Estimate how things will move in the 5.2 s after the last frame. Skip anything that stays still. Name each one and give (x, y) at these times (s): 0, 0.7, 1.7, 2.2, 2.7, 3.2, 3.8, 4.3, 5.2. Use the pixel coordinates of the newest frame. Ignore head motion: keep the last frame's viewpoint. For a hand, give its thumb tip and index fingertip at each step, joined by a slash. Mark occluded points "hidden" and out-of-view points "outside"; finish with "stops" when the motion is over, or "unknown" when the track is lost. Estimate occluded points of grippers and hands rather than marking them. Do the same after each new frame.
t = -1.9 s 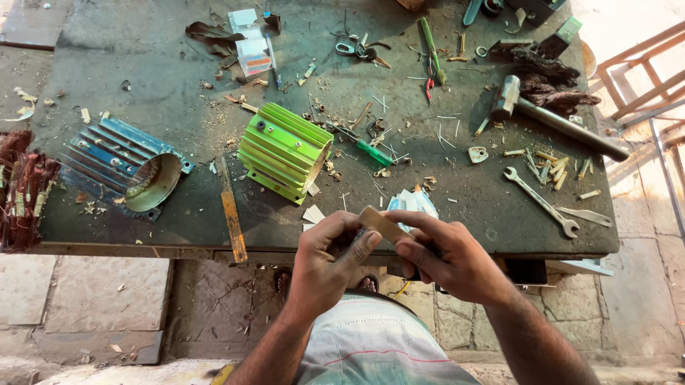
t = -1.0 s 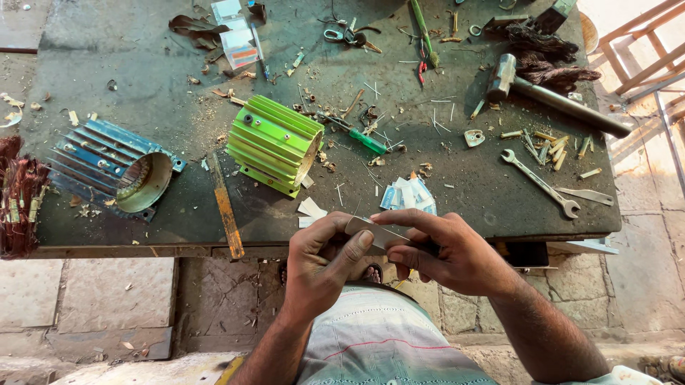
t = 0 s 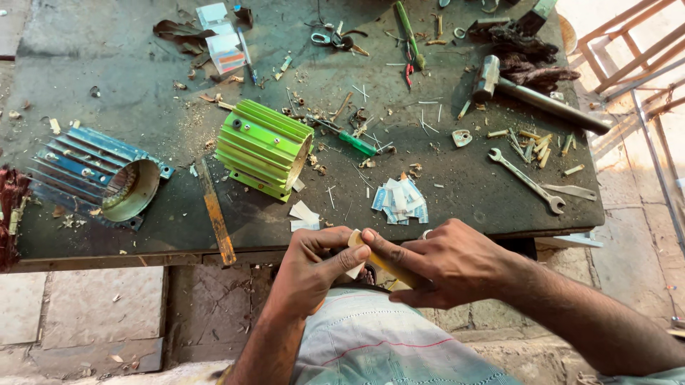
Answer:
flat steel blade: (394, 268) (407, 206) (407, 216) (366, 245) (365, 251) (406, 236) (392, 277) (397, 240) (419, 339)
small white and blue insulation paper piece: (355, 261) (367, 233) (360, 262) (367, 257) (367, 256) (367, 255) (349, 275) (365, 250) (362, 281)
left hand: (364, 252)/(369, 254) (361, 240)/(353, 230) (355, 256)/(353, 252) (361, 262)/(356, 260) (359, 276)/(359, 269) (360, 249)/(363, 240) (374, 279)/(368, 250) (376, 267)/(371, 276) (377, 299)/(368, 304)
right hand: (397, 299)/(369, 228) (386, 226)/(369, 228) (395, 240)/(390, 216) (376, 257)/(368, 253) (376, 266)/(373, 267) (395, 251)/(392, 248) (379, 292)/(381, 286) (391, 262)/(381, 253) (387, 291)/(354, 276)

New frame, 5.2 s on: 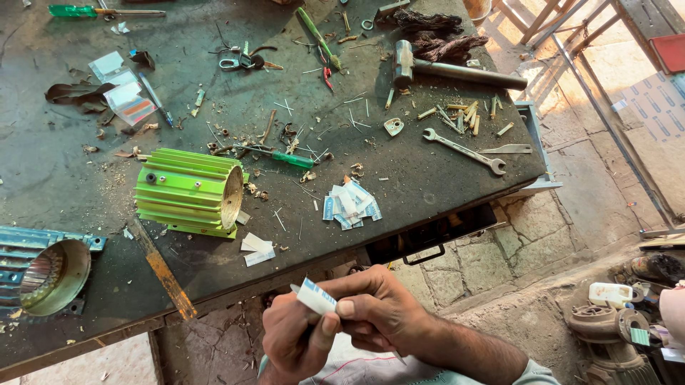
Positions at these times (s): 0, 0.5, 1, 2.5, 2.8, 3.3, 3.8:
flat steel blade: (383, 339) (333, 284) (334, 269) (344, 279) (345, 281) (348, 292) (345, 261)
small white and blue insulation paper piece: (317, 297) (317, 289) (307, 269) hidden hidden hidden (315, 278)
left hand: (332, 312)/(328, 318) (325, 306)/(326, 308) (321, 275)/(319, 262) (320, 289)/(323, 283) (319, 286)/(322, 281) (321, 287)/(326, 283) (321, 295)/(320, 283)
right hand: (342, 302)/(310, 293) (340, 298)/(325, 268) (332, 285)/(329, 262) (350, 296)/(326, 261) (354, 301)/(320, 260) (359, 331)/(314, 264) (354, 275)/(337, 222)

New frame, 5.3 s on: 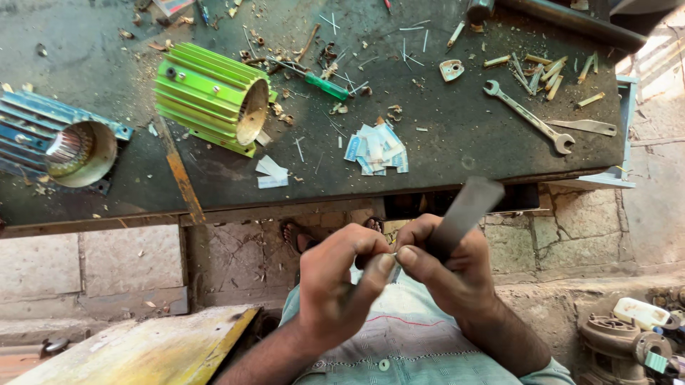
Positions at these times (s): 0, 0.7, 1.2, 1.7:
flat steel blade: (454, 222) (453, 220) (408, 242) (408, 232)
small white and blue insulation paper piece: (395, 267) (417, 264) (414, 270) (413, 272)
left hand: (387, 255)/(382, 252) (408, 261)/(404, 258) (407, 264)/(402, 259) (395, 261)/(397, 260)
right hand: (404, 251)/(403, 251) (458, 226)/(440, 225) (425, 256)/(410, 260) (427, 246)/(412, 255)

